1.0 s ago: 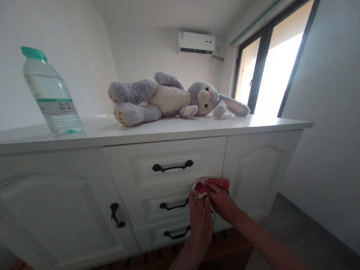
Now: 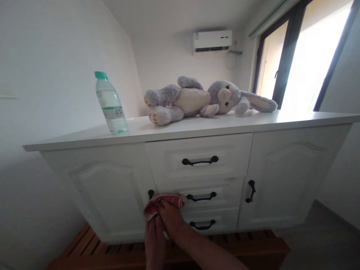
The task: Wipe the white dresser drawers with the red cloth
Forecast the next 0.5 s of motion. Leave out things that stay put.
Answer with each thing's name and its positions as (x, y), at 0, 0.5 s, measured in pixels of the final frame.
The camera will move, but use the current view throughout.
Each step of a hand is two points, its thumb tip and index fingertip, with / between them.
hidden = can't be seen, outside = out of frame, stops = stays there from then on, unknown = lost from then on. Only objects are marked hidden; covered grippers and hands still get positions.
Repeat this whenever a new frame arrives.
red and white cloth: (164, 202) (202, 188)
left hand: (160, 218)/(160, 214) (204, 197)/(204, 189)
right hand: (161, 213)/(156, 211) (203, 201)/(196, 188)

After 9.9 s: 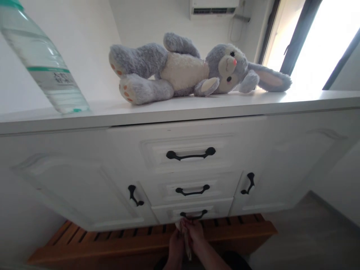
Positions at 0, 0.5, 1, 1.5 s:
red and white cloth: (184, 227) (168, 218) (216, 208) (175, 222)
left hand: (183, 229)/(182, 227) (164, 234)/(164, 221) (218, 225)/(216, 211) (180, 235)/(180, 227)
right hand: (182, 220)/(186, 221) (167, 217)/(168, 217) (217, 209)/(214, 207) (176, 222)/(176, 223)

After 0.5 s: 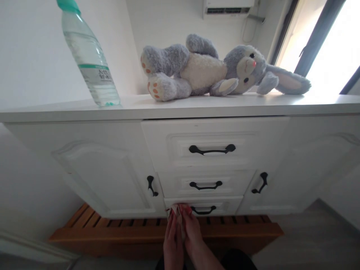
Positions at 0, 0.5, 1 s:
red and white cloth: (181, 210) (226, 205) (185, 216)
left hand: (177, 224)/(176, 213) (229, 221)/(226, 208) (190, 228)/(189, 221)
right hand: (181, 209)/(181, 209) (227, 206)/(224, 204) (186, 216)/(187, 217)

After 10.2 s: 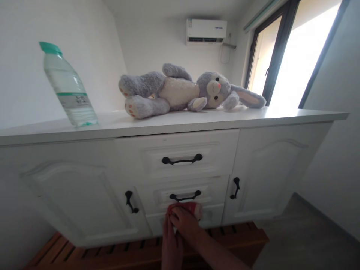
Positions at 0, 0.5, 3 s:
red and white cloth: (186, 210) (158, 194) (190, 190)
left hand: (176, 231)/(172, 215) (152, 220)/(143, 204) (177, 239)/(177, 238)

